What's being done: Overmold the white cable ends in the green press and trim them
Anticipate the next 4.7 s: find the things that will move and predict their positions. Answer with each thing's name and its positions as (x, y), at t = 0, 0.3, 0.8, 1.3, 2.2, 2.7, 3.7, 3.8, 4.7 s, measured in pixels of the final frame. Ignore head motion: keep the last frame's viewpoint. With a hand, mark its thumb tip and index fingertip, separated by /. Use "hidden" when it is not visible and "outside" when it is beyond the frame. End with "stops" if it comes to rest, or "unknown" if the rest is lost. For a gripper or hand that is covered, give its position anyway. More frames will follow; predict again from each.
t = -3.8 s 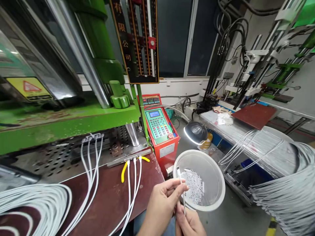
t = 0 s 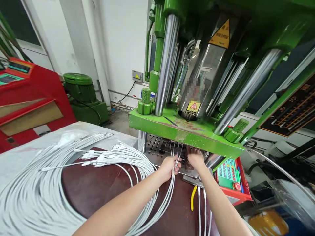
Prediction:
bunch of four white cables: (173, 176) (169, 172) (168, 173) (182, 199) outside outside outside outside outside
metal plug holder bar: hidden hidden hidden (176, 156) (208, 231) (208, 231) outside outside (237, 234)
white plastic runner scrap: hidden hidden hidden (181, 159) outside outside outside outside hidden
left hand: (146, 155)/(150, 160) (147, 151)/(150, 156) (148, 155)/(149, 159) (155, 185)/(158, 193) (148, 194)/(149, 203) (159, 199)/(161, 209) (167, 208)/(166, 222) (169, 207)/(168, 220) outside

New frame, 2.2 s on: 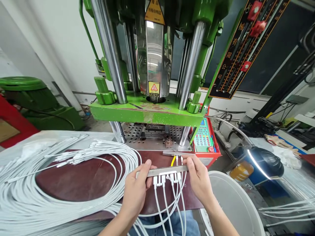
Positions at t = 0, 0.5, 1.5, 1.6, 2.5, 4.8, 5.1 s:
bunch of four white cables: (170, 203) (175, 207) (178, 215) (181, 217) (192, 212) hidden hidden
metal plug holder bar: (166, 171) (168, 172) (177, 181) (179, 181) (188, 168) (169, 145) (167, 145)
white plastic runner scrap: (168, 177) (176, 179) (233, 186) (239, 187) hidden hidden hidden
left hand: (118, 160)/(123, 167) (130, 161)/(133, 169) (135, 165)/(138, 176) (136, 164)/(139, 174) (164, 192)/(161, 216) (138, 190)/(148, 202) (140, 189)/(148, 202)
right hand: (157, 159)/(151, 157) (155, 182)/(147, 169) (188, 174)/(187, 171) (197, 178)/(200, 176) (164, 162)/(172, 178) (144, 149)/(143, 148) (143, 148)/(141, 147)

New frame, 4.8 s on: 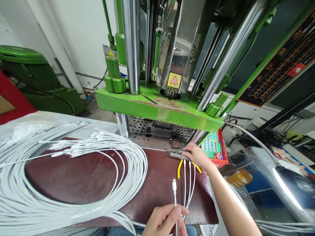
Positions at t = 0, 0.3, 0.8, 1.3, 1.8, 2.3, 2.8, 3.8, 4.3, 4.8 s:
white cable with molded plug: (176, 203) (178, 207) (194, 228) (201, 235) outside outside outside outside stops
metal plug holder bar: (178, 151) (178, 152) (188, 163) stops
left hand: (149, 205)/(157, 216) (151, 204)/(158, 218) (164, 217)/outside (169, 223)/outside (171, 213)/(171, 226) (168, 211)/(163, 227) (167, 209)/(172, 213) (166, 210)/(169, 217) stops
right hand: (151, 152)/(150, 150) (153, 152)/(150, 151) (155, 198)/(154, 195) (164, 198)/(160, 204) (176, 199)/(161, 192) (174, 203)/(162, 189) (170, 210)/(162, 191) (168, 209)/(161, 189) stops

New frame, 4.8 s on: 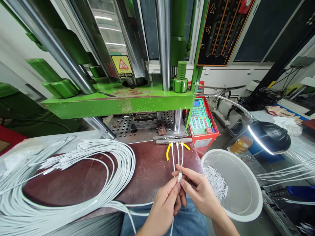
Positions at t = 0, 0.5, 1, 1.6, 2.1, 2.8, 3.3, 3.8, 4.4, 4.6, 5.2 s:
white cable with molded plug: (177, 194) (177, 194) (177, 194) (176, 193) (175, 194) (174, 194) (174, 194) (175, 194) (177, 194) (177, 194) (189, 203)
left hand: (149, 181)/(157, 187) (149, 181)/(157, 183) (149, 180)/(157, 183) (149, 179)/(157, 186) (148, 180)/(153, 196) (148, 180)/(152, 194) (148, 180)/(153, 192) (149, 180)/(157, 187) (149, 180)/(156, 188) (149, 180)/(157, 190) (162, 176)/(166, 195)
right hand: (148, 179)/(142, 166) (149, 179)/(142, 165) (149, 178)/(143, 165) (149, 177)/(142, 165) (148, 176)/(141, 168) (146, 176)/(140, 168) (146, 177)/(140, 167) (147, 178)/(141, 167) (147, 178)/(142, 168) (148, 178)/(142, 168) (173, 165)/(162, 168)

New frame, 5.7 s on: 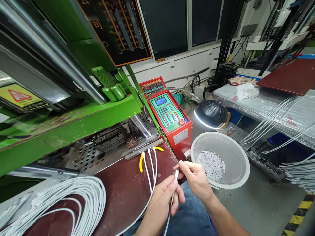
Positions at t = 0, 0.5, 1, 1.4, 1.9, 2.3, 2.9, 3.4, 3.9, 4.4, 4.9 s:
white cable with molded plug: (173, 195) (174, 195) (174, 196) (173, 196) (173, 196) (172, 196) (171, 196) (171, 196) (170, 196) (168, 199) (168, 199)
left hand: (146, 177)/(152, 187) (148, 178)/(152, 190) (149, 178)/(153, 186) (148, 179)/(155, 180) (147, 178)/(149, 187) (145, 180)/(147, 190) (145, 178)/(147, 191) (145, 180)/(147, 190) (144, 182)/(147, 191) (140, 186)/(145, 195) (140, 185)/(145, 194)
right hand: (147, 162)/(140, 169) (144, 171)/(142, 172) (145, 169)/(143, 176) (148, 163)/(142, 171) (146, 169)/(146, 181) (145, 169)/(143, 180) (145, 169)/(144, 182) (144, 169)/(145, 183) (143, 171)/(143, 184) (139, 176)/(139, 187) (139, 175)/(140, 188)

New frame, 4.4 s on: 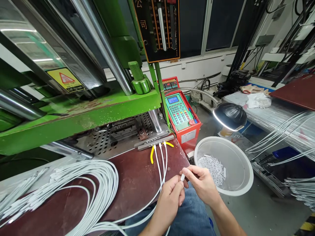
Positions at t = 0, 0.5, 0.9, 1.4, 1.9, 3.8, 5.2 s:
white cable with molded plug: (177, 195) (178, 195) (178, 196) (182, 199) (184, 199) hidden hidden
metal plug holder bar: (156, 143) (156, 143) (156, 143) (156, 143) (156, 143) (156, 143) (141, 124)
bunch of three white cables: (163, 172) (163, 172) (163, 172) (163, 172) (163, 172) (163, 172) (163, 159)
left hand: (150, 179)/(154, 189) (150, 179)/(154, 188) (150, 185)/(155, 186) (155, 183)/(158, 185) (158, 180)/(161, 183) (40, 171)/(41, 179) (126, 174)/(136, 170)
right hand: (151, 169)/(149, 180) (151, 168)/(151, 181) (153, 167)/(153, 179) (155, 165)/(155, 177) (161, 161)/(157, 175) (140, 140)/(137, 137) (119, 141)/(117, 139)

